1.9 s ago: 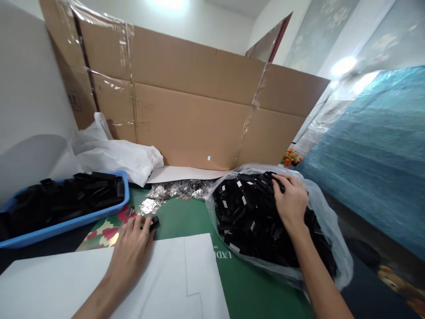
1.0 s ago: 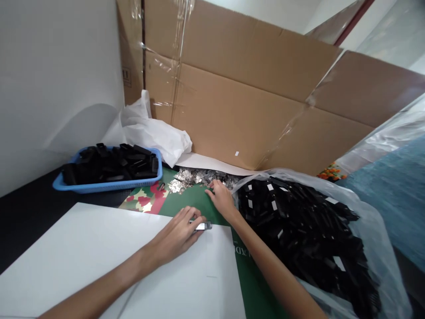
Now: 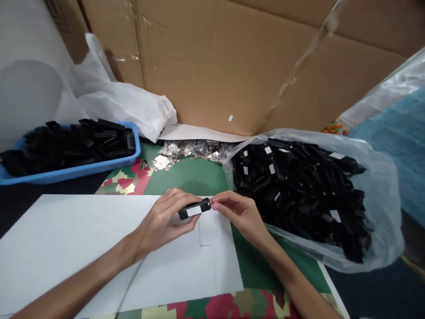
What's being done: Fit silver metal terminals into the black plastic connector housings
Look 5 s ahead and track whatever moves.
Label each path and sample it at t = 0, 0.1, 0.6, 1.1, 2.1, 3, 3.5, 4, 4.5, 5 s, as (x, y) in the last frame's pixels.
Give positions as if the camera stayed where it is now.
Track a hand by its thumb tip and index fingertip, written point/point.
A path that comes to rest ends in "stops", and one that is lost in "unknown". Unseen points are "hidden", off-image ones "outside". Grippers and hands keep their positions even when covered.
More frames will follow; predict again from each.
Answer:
black plastic connector housing: (195, 209) (194, 211) (196, 208) (207, 215) (200, 217) (195, 213) (192, 209) (192, 214) (188, 217) (187, 217)
small silver metal terminal: (211, 202) (213, 204) (215, 210) (213, 213) (212, 214) hidden hidden hidden hidden hidden
left hand: (195, 213)/(202, 202) (195, 213)/(202, 201) (196, 215)/(195, 203) (203, 224)/(215, 216) (199, 225)/(210, 215) (200, 221)/(211, 216) (202, 209)/(206, 205) (201, 217)/(203, 210) (203, 226)/(200, 223) (200, 225)/(198, 221)
right hand: (215, 205)/(212, 202) (218, 204)/(214, 201) (217, 205)/(217, 204) (214, 207)/(214, 200) (214, 227)/(205, 209) (208, 223)/(207, 207) (209, 216)/(205, 207) (209, 221)/(203, 208) (170, 166)/(171, 165) (161, 167)/(166, 164)

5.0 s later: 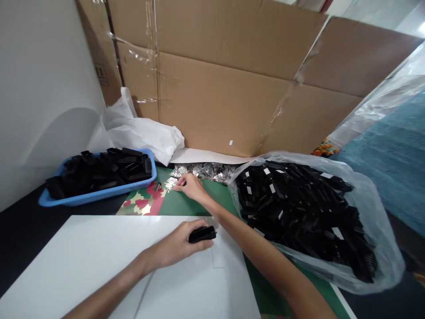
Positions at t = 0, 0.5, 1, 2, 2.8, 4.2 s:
black plastic connector housing: (202, 235) (200, 232) (205, 219) (207, 215) (206, 226) (206, 229)
flat silver metal terminal: hidden hidden (183, 197) hidden (217, 215) (216, 223)
left hand: (215, 242)/(211, 239) (213, 237)/(211, 230) (209, 221)/(210, 226) (206, 214)/(206, 204) (206, 231)/(208, 223) (207, 236)/(209, 228)
right hand: (173, 188)/(178, 186) (180, 179)/(181, 179) (183, 198)/(186, 195) (183, 191)/(180, 191) (220, 214)/(217, 213) (216, 218)/(215, 221)

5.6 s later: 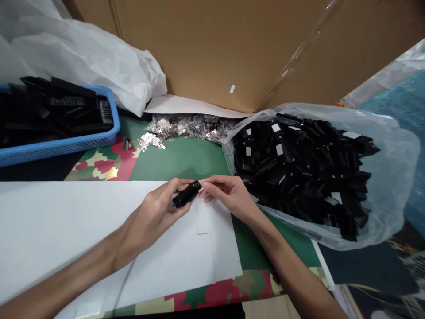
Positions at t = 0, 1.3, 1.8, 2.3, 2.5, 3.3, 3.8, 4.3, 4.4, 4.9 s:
black plastic connector housing: (187, 194) (189, 199) (191, 201) (190, 206) (189, 210) (194, 207) (195, 209) (184, 190) (186, 190) (173, 184)
flat silver metal terminal: (200, 190) (203, 194) (205, 195) (205, 200) (203, 202) (207, 201) hidden hidden hidden hidden
left hand: (190, 201)/(191, 195) (189, 208)/(194, 198) (191, 209)/(198, 196) (190, 215)/(198, 204) (190, 217)/(195, 208) (194, 217)/(201, 202) (197, 213)/(196, 210) (193, 188)/(180, 196) (193, 188)/(179, 196) (181, 181)/(169, 195)
right hand: (203, 185)/(197, 186) (202, 188)/(202, 188) (204, 192)/(203, 190) (201, 196)/(204, 196) (201, 200)/(204, 197) (202, 199)/(206, 198) (219, 196)/(207, 188) (205, 193)/(195, 179) (209, 193)/(197, 180) (220, 192)/(214, 178)

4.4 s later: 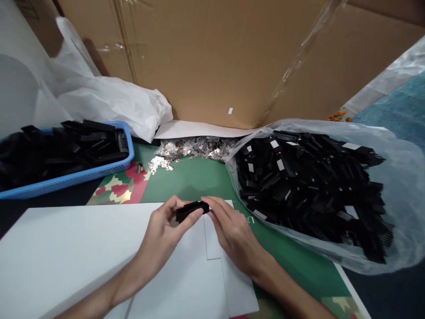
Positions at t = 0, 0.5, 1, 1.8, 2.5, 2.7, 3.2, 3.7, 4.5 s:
black plastic connector housing: (193, 211) (180, 205) (167, 192) (258, 164) hidden hidden hidden hidden hidden
left hand: (198, 209)/(186, 217) (187, 202)/(177, 216) (172, 188)/(167, 198) (174, 197)/(168, 183) (171, 241)/(177, 196) (170, 240)/(179, 195) (175, 206)/(176, 181) (110, 155)/(104, 161) (203, 197)/(204, 209)
right hand: (214, 213)/(202, 200) (224, 212)/(217, 199) (245, 204)/(238, 217) (266, 174)/(264, 156) (297, 183)/(295, 177) (210, 251)/(210, 253) (220, 253)/(215, 246) (216, 248)/(213, 243) (215, 253)/(215, 245)

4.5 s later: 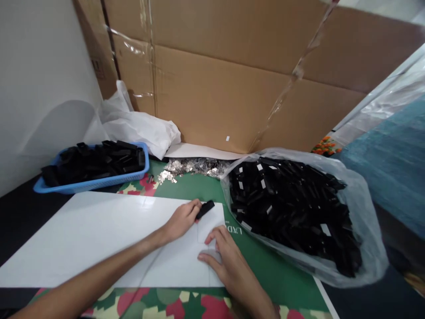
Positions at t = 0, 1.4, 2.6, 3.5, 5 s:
black plastic connector housing: (205, 209) (208, 212) (210, 215) (214, 222) (212, 241)
small white sticker label: hidden (203, 245) (205, 251) (231, 210) (217, 240)
left hand: (200, 206)/(200, 216) (204, 207)/(202, 216) (207, 209)/(204, 216) (217, 228)/(208, 221) (213, 248)/(214, 236)
right hand: (206, 255)/(207, 247) (207, 248)/(206, 249) (207, 253)/(207, 252) (229, 215)/(232, 213) (220, 241)/(220, 223)

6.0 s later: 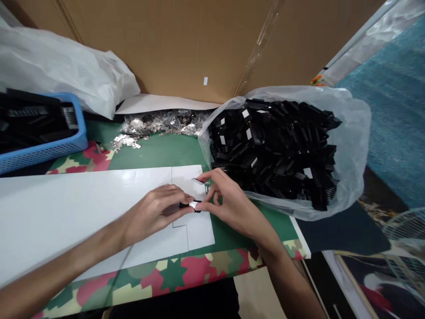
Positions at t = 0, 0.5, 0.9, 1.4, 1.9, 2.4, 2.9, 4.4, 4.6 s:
black plastic connector housing: (191, 206) (193, 204) (192, 204) (193, 205) (186, 196) (186, 197) (187, 197) (171, 173) (162, 167)
small white sticker label: (194, 206) (195, 204) (193, 204) (193, 204) (187, 194) (187, 195) (188, 195) (167, 172) hidden
left hand: (192, 211)/(195, 204) (190, 210)/(196, 203) (189, 210)/(198, 196) (189, 213)/(196, 201) (183, 201)/(187, 194) (183, 202)/(187, 195) (183, 202)/(188, 195) (172, 180)/(170, 171) (164, 168)/(157, 164)
right hand: (197, 203)/(197, 185) (201, 194)/(206, 181) (196, 199)/(203, 183) (195, 153)/(193, 146) (180, 135)/(173, 125) (169, 135)/(164, 123) (168, 139)/(163, 127) (183, 138)/(174, 130) (177, 141)/(169, 129)

